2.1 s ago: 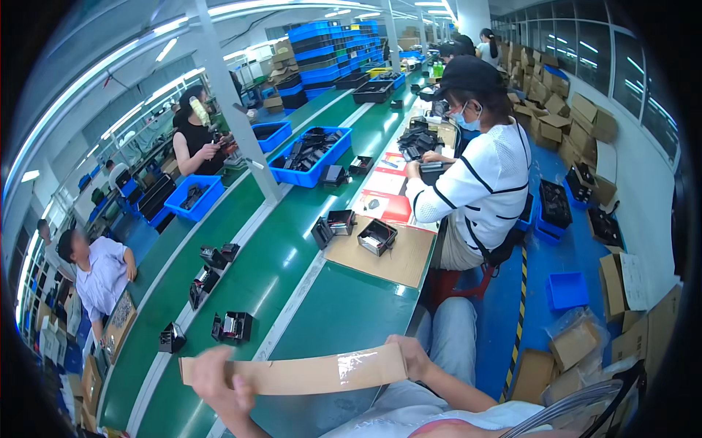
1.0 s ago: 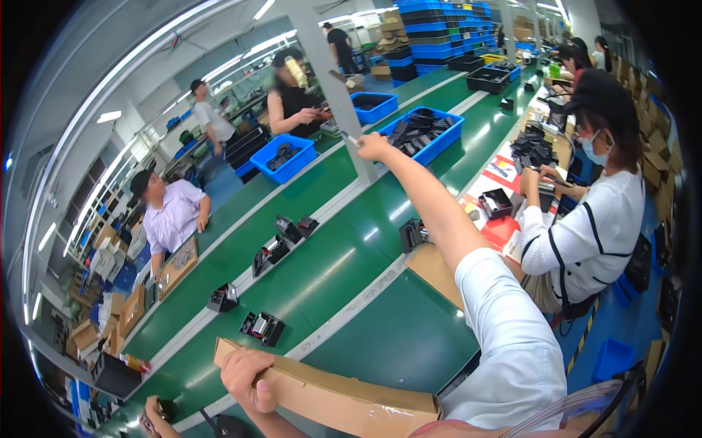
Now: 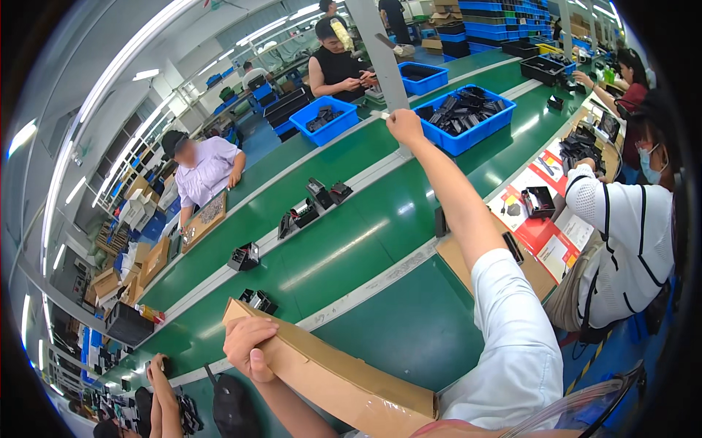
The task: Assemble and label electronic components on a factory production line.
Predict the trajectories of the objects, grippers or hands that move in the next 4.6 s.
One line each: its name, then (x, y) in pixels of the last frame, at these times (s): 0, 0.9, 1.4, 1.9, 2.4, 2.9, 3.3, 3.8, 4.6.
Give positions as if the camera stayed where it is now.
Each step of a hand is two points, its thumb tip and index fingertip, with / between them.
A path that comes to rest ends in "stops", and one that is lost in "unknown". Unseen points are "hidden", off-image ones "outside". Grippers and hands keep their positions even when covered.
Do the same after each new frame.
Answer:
brown cardboard box lid: (329, 374) (338, 384) (339, 382) (334, 374) (339, 380) (343, 383) (336, 386) (331, 388) (326, 395)
white-handled cutter blade: (381, 115) (375, 346) (378, 364) (435, 387) (457, 394) (456, 343) (354, 321) (307, 316) (317, 318)
left hand: (263, 350)/(277, 333) (280, 343)/(278, 325) (280, 340)/(277, 327) (276, 341)/(276, 329) (276, 341)/(276, 326) (270, 339)/(272, 323) (259, 356)/(258, 337) (253, 368)/(254, 354) (239, 385)/(241, 375)
right hand: (389, 124)/(391, 118) (406, 336)/(389, 332) (393, 363)/(382, 363) (435, 385)/(426, 385) (463, 391)/(454, 390) (471, 332)/(463, 331) (363, 314)/(361, 315) (318, 311)/(318, 313) (325, 313)/(324, 316)

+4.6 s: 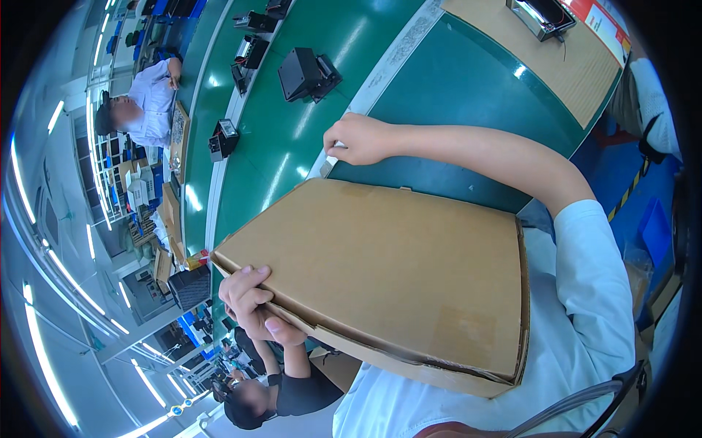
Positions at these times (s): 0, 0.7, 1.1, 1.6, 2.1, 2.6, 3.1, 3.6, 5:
brown cardboard box lid: (378, 272) (383, 272) (381, 275) (357, 284) (357, 271) (357, 259) (356, 250) (366, 248) (356, 289)
white-handled cutter blade: (330, 162) (329, 165) (353, 175) (429, 163) outside outside outside hidden hidden
left hand: (271, 323)/(273, 300) (269, 331)/(273, 306) (273, 329)/(276, 304) (295, 304)/(293, 273) (282, 281)/(283, 245) (277, 265)/(285, 225) (275, 248)/(285, 209) (269, 249)/(272, 211) (268, 225)/(269, 198)
right hand: (336, 151)/(337, 154) (336, 154)/(337, 157) (357, 167)/(356, 170) (435, 147)/(428, 151) outside outside outside outside (504, 391)/(526, 405)

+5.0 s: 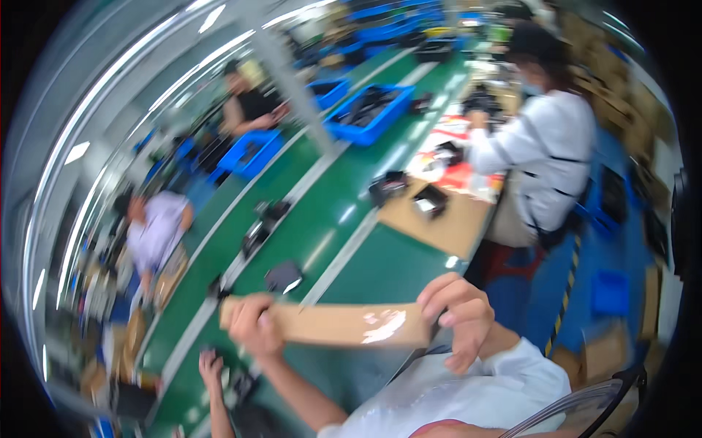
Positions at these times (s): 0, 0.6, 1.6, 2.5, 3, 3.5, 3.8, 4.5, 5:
brown cardboard box lid: (329, 325) (325, 326) (339, 300) (342, 346) (369, 333) (637, 306) hidden hidden hidden
left hand: (273, 314)/(273, 305) (226, 323)/(217, 306) (226, 283)/(243, 277) (272, 366)/(270, 364) (273, 405)/(253, 372) (419, 347)/(412, 314) (420, 349)/(423, 314) (424, 345)/(419, 317) (426, 340)/(419, 313)
right hand: (443, 372)/(447, 343) (396, 345)/(423, 316) (384, 269)/(393, 230) (378, 260)/(367, 242) (483, 258)/(466, 205) (606, 343)/(602, 323) (541, 338)/(536, 328) (424, 320)/(417, 306) (420, 319)/(415, 309)

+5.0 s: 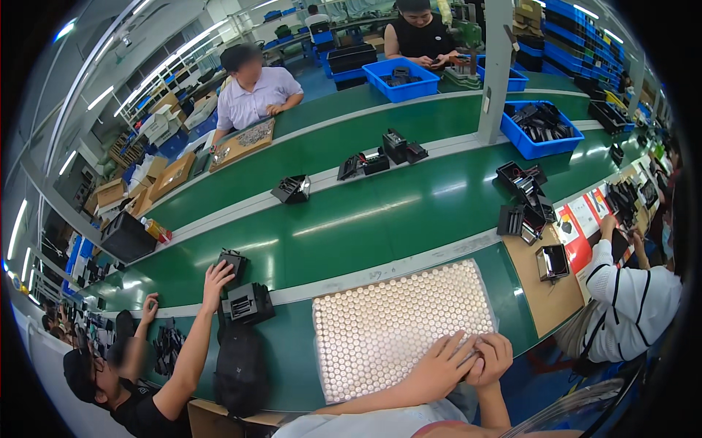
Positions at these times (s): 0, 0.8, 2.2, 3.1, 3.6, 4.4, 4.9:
translucent plastic wrap: (403, 328) (407, 329) (423, 328) (403, 334) (387, 275) stops
left hand: (460, 376)/(476, 351) (436, 373)/(448, 349) (395, 380)/(403, 375) (369, 397)/(366, 386) (364, 289)/(358, 267) (369, 288)/(349, 296) (372, 309)/(350, 304)
right hand: (474, 358)/(476, 345) (501, 349)/(503, 343) (459, 397)/(458, 382) (491, 385)/(491, 376) (438, 312)/(435, 302) (427, 269)/(451, 268) (427, 275)/(450, 272)

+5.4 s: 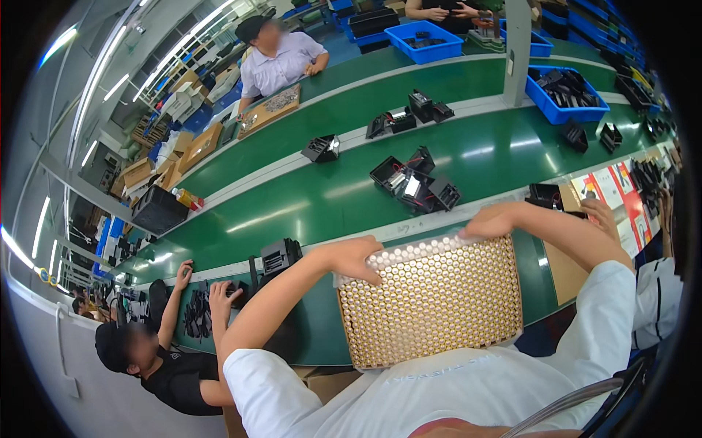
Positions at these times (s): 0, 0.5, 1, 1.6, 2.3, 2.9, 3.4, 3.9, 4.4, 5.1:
translucent plastic wrap: (417, 247) (440, 265) (445, 263) (437, 245) (434, 232) (458, 234) (458, 234) (458, 234) hidden hidden
black plastic device housing: (443, 194) (443, 194) (443, 194) (443, 194) (443, 194) (349, 220) (352, 210) (397, 190) (393, 189) (371, 187)
handful of gold AA batteries: hidden hidden hidden hidden hidden hidden hidden hidden (416, 224) (381, 193)
left hand: (376, 283)/(376, 257) (315, 276)/(354, 274) (292, 259)/(337, 267) (330, 301)/(344, 289) (362, 298)/(361, 291) (339, 210)/(329, 201) (345, 200)/(337, 195) (383, 180)/(384, 180) (386, 182)/(383, 172) (373, 181)/(366, 177)
right hand: (460, 232)/(474, 234) (534, 215)/(517, 243) (515, 189)/(486, 203) (524, 259)/(502, 257) (520, 276)/(516, 268) (419, 277)/(415, 246) (415, 260)/(416, 245) (414, 257)/(419, 249) (411, 219)/(412, 217) (389, 195)/(386, 189)

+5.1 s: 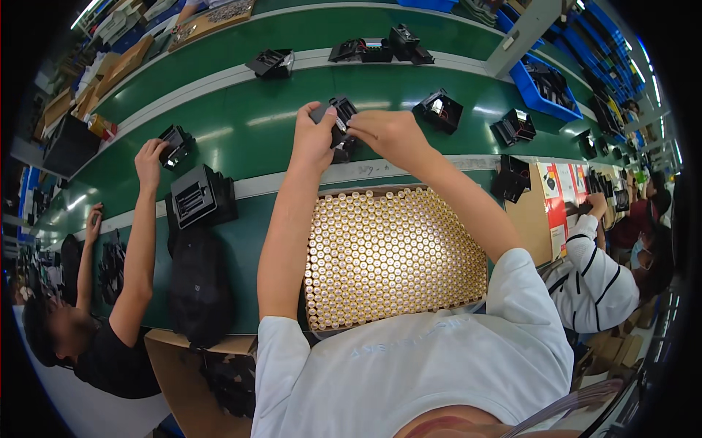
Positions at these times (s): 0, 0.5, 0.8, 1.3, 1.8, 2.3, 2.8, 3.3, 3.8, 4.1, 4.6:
black plastic device housing: (336, 117) (337, 124) (343, 126) (342, 119) (291, 129) stops
black plastic device housing: (441, 111) (441, 111) (441, 111) (441, 111) (347, 97) (346, 108) (347, 108) (345, 104) (344, 110) (343, 116) (314, 107)
handful of gold AA batteries: hidden hidden hidden hidden hidden hidden hidden (374, 204) (372, 190) (364, 145) (334, 130)
left hand: (332, 111)/(321, 106) (356, 124)/(327, 103) (362, 133)/(331, 101) (347, 135)/(323, 100) (317, 94)/(307, 83) (343, 105)/(336, 84) (347, 110)/(336, 95) (349, 106)/(336, 92) (343, 111)/(337, 90) (339, 104)/(335, 95) (311, 100)/(301, 98)
right hand: (354, 131)/(351, 123) (343, 97)/(338, 87) (338, 100)/(335, 90) (344, 116)/(351, 126) (367, 109)/(364, 106) (394, 145)/(384, 132) (387, 214)/(381, 204) (382, 214)/(384, 205) (376, 193)/(377, 188) (362, 135)/(360, 136) (331, 125)/(331, 123)

